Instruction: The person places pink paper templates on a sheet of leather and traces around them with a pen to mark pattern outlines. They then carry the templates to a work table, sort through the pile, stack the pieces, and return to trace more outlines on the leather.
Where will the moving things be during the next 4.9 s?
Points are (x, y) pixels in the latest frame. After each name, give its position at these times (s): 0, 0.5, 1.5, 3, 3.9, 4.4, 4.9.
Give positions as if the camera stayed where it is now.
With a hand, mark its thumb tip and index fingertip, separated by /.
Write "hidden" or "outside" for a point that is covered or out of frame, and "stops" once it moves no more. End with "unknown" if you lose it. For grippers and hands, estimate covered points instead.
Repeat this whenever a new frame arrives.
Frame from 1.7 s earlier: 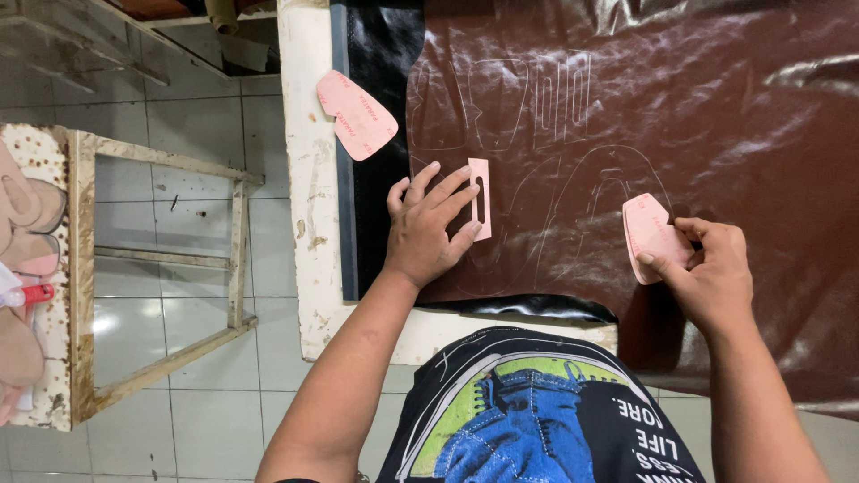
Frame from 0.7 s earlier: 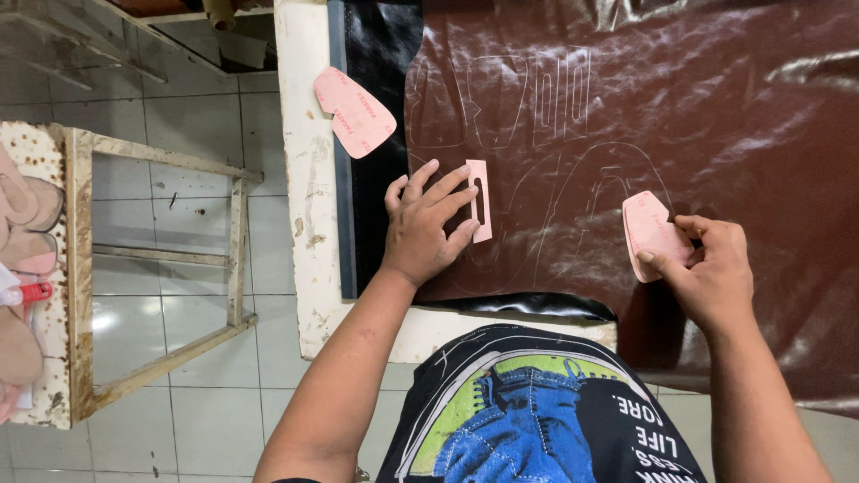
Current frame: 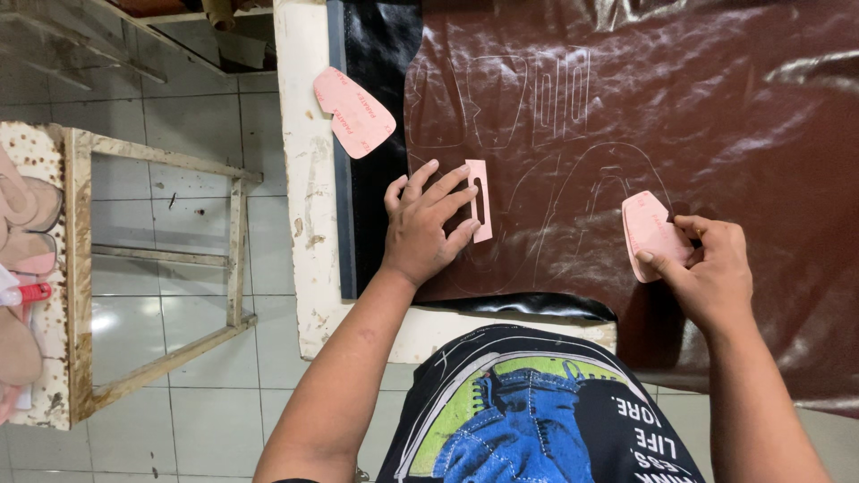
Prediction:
stack of notched pink templates: (654, 236) (654, 236) (668, 235) (624, 225) stops
thin tracing pen: hidden hidden hidden (465, 158) (488, 152) (489, 221) (490, 233)
left hand: (475, 225)/(473, 193) (475, 225)/(473, 193) (476, 226)/(476, 188) (493, 226)/(469, 177) (471, 219)/(475, 188) (469, 225)/(473, 191) (467, 225)/(463, 205)
right hand: (645, 257)/(682, 223) (646, 255)/(682, 223) (662, 254)/(695, 225) (462, 168)/(465, 162) (488, 151)/(492, 145) (492, 230)/(494, 221) (492, 241)/(494, 232)

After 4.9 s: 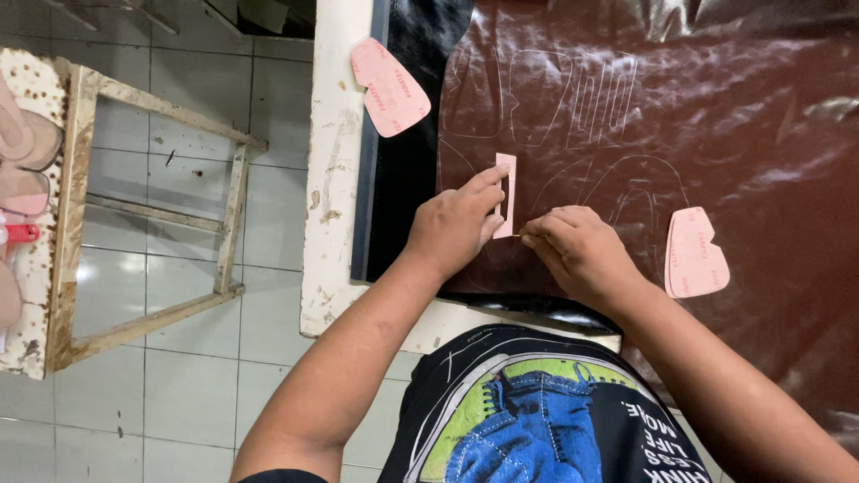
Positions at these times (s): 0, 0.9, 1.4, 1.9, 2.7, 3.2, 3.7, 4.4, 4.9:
narrow pink slotted template: (505, 196) (504, 194) (505, 194) (504, 194) (502, 194) (501, 195) (501, 195) (561, 244) (559, 250)
thin tracing pen: (523, 235) (507, 226) (513, 180) (528, 209) (523, 193) (524, 180) (519, 183) hidden hidden
left hand: (498, 223)/(497, 203) (493, 228)/(494, 202) (504, 231)/(501, 163) (501, 230)/(499, 160) (500, 231)/(496, 159) (498, 228)/(495, 159) (502, 231)/(495, 161) (537, 298)/(546, 283) (407, 322)/(400, 303)
right hand: (525, 242)/(528, 234) (508, 235)/(509, 227) (512, 187)/(515, 180) (525, 214)/(527, 206) (521, 201)/(525, 192) (521, 186)/(523, 177) (518, 193)/(522, 184) (588, 269)/(592, 249) (546, 293)/(566, 249)

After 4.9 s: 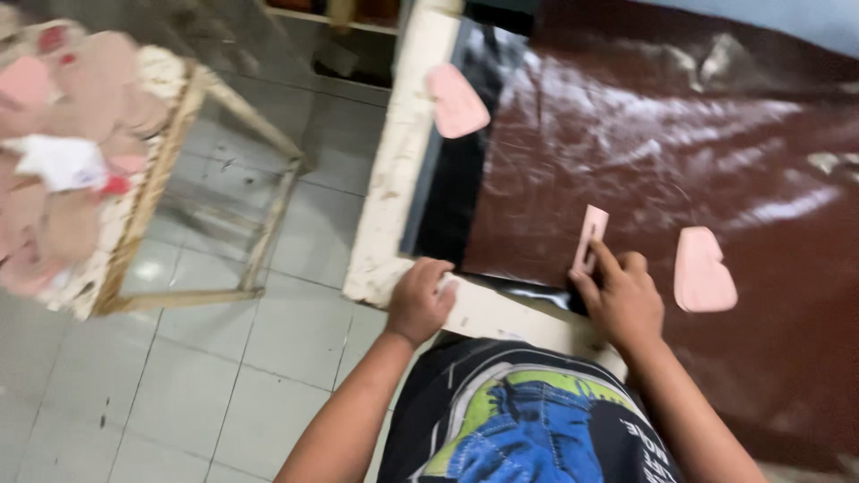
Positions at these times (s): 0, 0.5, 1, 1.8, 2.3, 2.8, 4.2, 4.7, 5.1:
pile of pink and beige sole templates: (34, 228) (34, 228) (34, 228) (34, 228) (39, 224) (14, 223) (46, 204) (78, 232) (78, 232)
left hand: (452, 285)/(448, 269) (447, 288)/(445, 265) (195, 368)/(205, 351) outside outside outside outside outside outside
right hand: (575, 277)/(595, 244) (584, 273)/(608, 246) (407, 248)/(419, 237) (50, 248)/(83, 219) (75, 232)/(90, 230) (28, 228)/(36, 235) outside outside/(19, 264) outside

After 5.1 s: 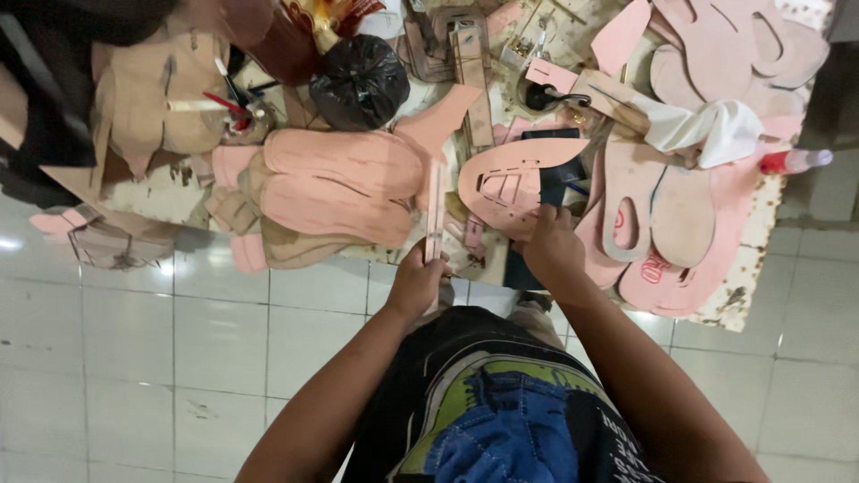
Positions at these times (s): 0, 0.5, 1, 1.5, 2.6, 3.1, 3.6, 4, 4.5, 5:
long cardboard strap template: (435, 215) (422, 190) (425, 196) (416, 197) (470, 83) stops
pink A-shaped shoe upper template: (510, 181) (681, 199) (675, 214) stops
bunch of small rounded pink templates: (513, 173) (513, 173) (497, 180) (536, 169) (499, 109) (489, 101) stops
small slotted cardboard template: hidden (446, 224) (446, 224) (446, 224) (446, 224) (451, 226) (491, 246) (496, 163) (489, 166) (467, 167)
pair of pink insole templates: (341, 185) (341, 185) (341, 185) (341, 185) (341, 185) (341, 187) (338, 183) (330, 176) (320, 167) (343, 189)
stack of brown insole templates: (289, 241) (289, 241) (289, 241) (289, 241) (289, 241) (289, 241) (289, 241) (270, 231) (256, 221) (258, 233)
left hand: (439, 261)/(444, 243) (415, 212)/(414, 211) (413, 216)/(416, 216) (408, 218)/(410, 222) (419, 231)/(405, 192) (377, 246)/(370, 202) (383, 249)/(370, 196) (363, 236)/(362, 201) (330, 218)/(331, 186) (371, 250)/(335, 207)
right hand: (516, 238)/(542, 212) (622, 246)/(628, 253) (511, 205)/(508, 147) (551, 176)/(561, 174) (500, 127)/(515, 127) (465, 253)/(483, 246) (487, 245)/(497, 238) (499, 188)/(508, 181) (490, 188)/(499, 186) (413, 198)/(407, 203)

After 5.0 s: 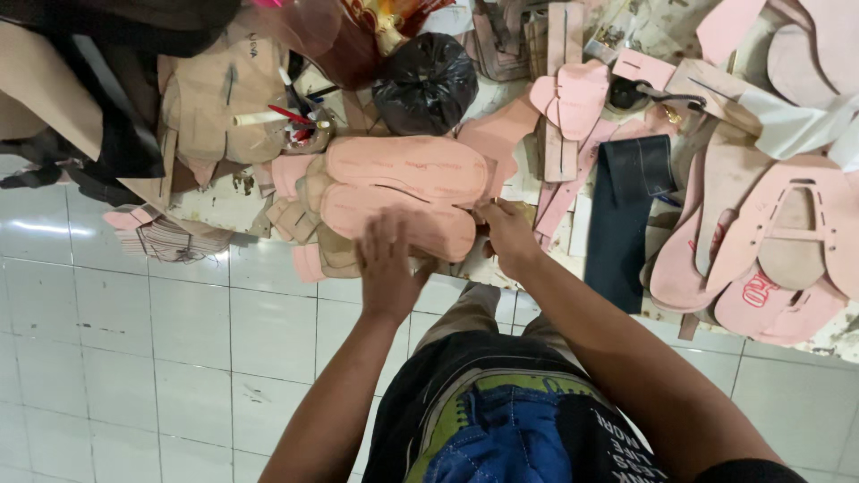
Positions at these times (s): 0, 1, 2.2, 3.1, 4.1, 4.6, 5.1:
small slotted cardboard template: (547, 175) (495, 180) (498, 171) hidden (603, 133) (544, 183) (501, 220)
pair of pink insole templates: (404, 195) (388, 200) (393, 195) (404, 215) (500, 194) (400, 272) (179, 238)
pink Y-shaped template: (497, 137) (497, 137) (570, 138) (557, 143) stops
stack of brown insole templates: (331, 244) (331, 244) (331, 244) (331, 244) (361, 235) (305, 231) (94, 281)
left hand: (437, 262)/(400, 217) (398, 257)/(388, 219) (410, 250)/(396, 215) (427, 290)/(408, 286) (383, 271)/(387, 269) (348, 299)/(355, 284) (160, 285)/(175, 285)
right hand: (482, 207)/(474, 212) (490, 204)/(492, 206) (499, 198)/(517, 188) (511, 183)/(527, 181) (588, 174)/(599, 170) (487, 217)/(494, 227) (495, 231)/(507, 234)

